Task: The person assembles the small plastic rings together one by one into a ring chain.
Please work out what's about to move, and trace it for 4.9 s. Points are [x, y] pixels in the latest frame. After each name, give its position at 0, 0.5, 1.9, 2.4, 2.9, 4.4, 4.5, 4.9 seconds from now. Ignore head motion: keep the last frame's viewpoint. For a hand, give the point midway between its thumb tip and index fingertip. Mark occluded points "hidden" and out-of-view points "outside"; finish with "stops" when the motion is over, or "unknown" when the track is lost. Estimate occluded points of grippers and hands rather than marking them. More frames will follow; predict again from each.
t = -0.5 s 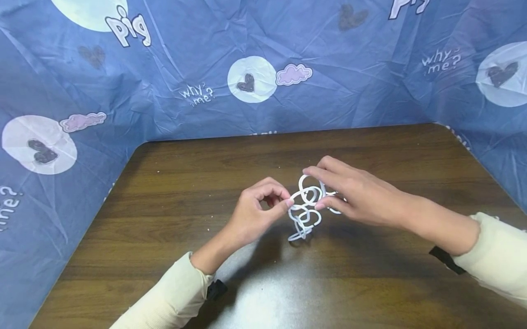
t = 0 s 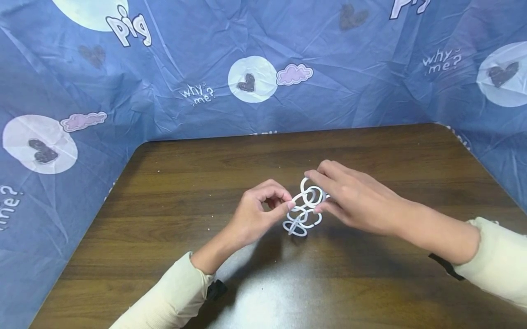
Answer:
white plastic ring: [311, 191] [315, 193] [298, 190] [296, 189] [296, 189] [298, 190] stops
white plastic ring: [354, 203] [354, 203] [354, 203] [354, 203] [354, 203] [354, 198] [354, 194] [346, 189]
left hand: [289, 202] [289, 203] [285, 192] stops
right hand: [306, 192] [310, 192] [304, 194] [335, 182] [344, 198] [342, 196] [342, 193] [335, 188]

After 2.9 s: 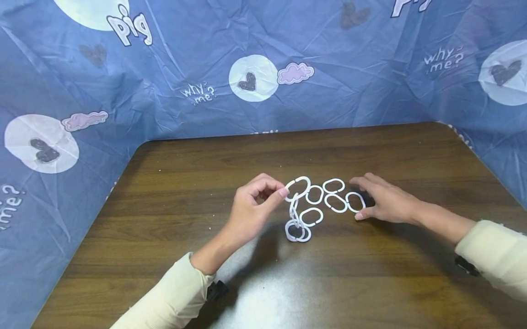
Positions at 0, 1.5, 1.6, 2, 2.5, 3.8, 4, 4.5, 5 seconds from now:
chain of white plastic rings: [295, 212] [295, 212] [296, 212] [296, 213] [298, 214] [302, 218] [304, 217] [301, 221] [299, 216]
white plastic ring: [355, 202] [355, 197] [355, 194] [348, 188] [325, 179] [316, 175] [313, 179] [306, 184] [301, 190]
left hand: [284, 191] [285, 192] [285, 192] [287, 192] [290, 194] [292, 199] [292, 196] [292, 196] [284, 189]
right hand: [345, 197] [344, 195] [344, 192] [336, 188] [315, 181] [306, 177] [302, 180] [299, 187] [317, 179]

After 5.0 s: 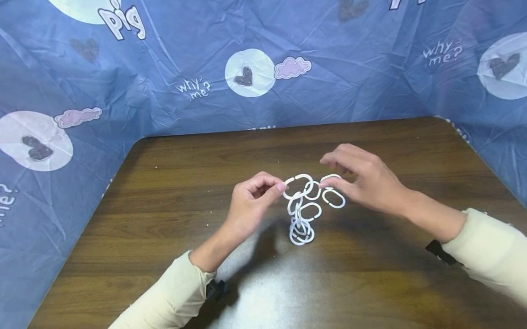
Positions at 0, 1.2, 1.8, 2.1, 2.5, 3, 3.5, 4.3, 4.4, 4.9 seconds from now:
white plastic ring: [333, 198] [333, 198] [336, 200] [336, 201] [339, 202] [343, 209] [343, 210] [343, 187] [342, 183] [339, 176]
right hand: [314, 176] [328, 197] [326, 200] [326, 200] [328, 201] [333, 208] [332, 209] [331, 187] [330, 185] [327, 177]

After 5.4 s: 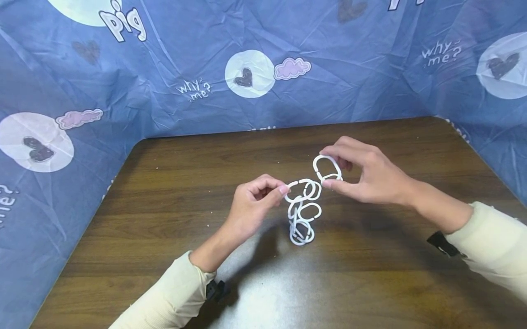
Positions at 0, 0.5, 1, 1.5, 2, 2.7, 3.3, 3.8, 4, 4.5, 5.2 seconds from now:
chain of white plastic rings: [296, 214] [298, 215] [298, 216] [303, 217] [304, 215] [300, 222] [298, 221] [298, 225] [297, 225] [299, 224] [299, 214]
white plastic ring: [327, 170] [312, 178] [309, 180] [311, 181] [310, 176] [298, 196] [293, 192] [292, 193] [292, 192] stops
right hand: [317, 172] [303, 179] [300, 182] [302, 181] [300, 178] [293, 195] [295, 192] [286, 206] [285, 204] [291, 198] [296, 191]

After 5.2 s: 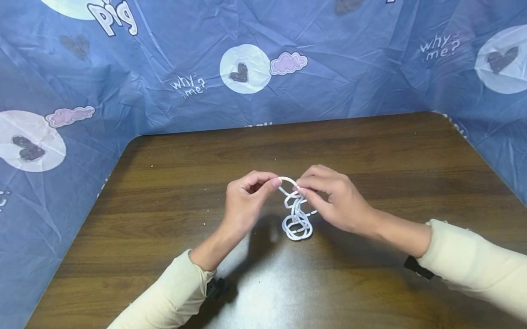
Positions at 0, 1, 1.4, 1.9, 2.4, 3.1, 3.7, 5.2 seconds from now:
white plastic ring: [329, 178] [329, 178] [329, 178] [326, 183] [332, 179] [332, 182] [329, 170] [310, 174]
right hand: [293, 189] [331, 170] [325, 173] [321, 181] [323, 178] [323, 182] [321, 171] [300, 176]

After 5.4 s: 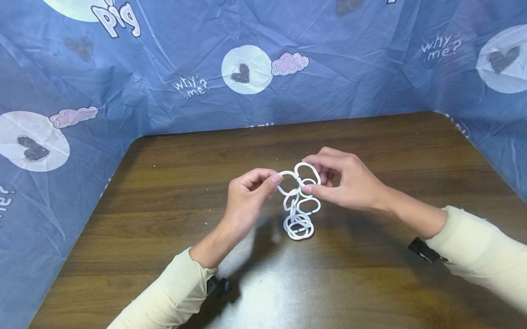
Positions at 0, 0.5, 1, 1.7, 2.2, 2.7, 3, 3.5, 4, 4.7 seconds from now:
white plastic ring: [307, 175] [306, 180] [310, 171] [312, 160] [299, 184] [295, 190] [294, 189] [280, 187] [281, 184] [281, 182]
right hand: [298, 178] [296, 184] [301, 174] [304, 163] [292, 188] [297, 189] [307, 179] [317, 180] [314, 183] [300, 184]

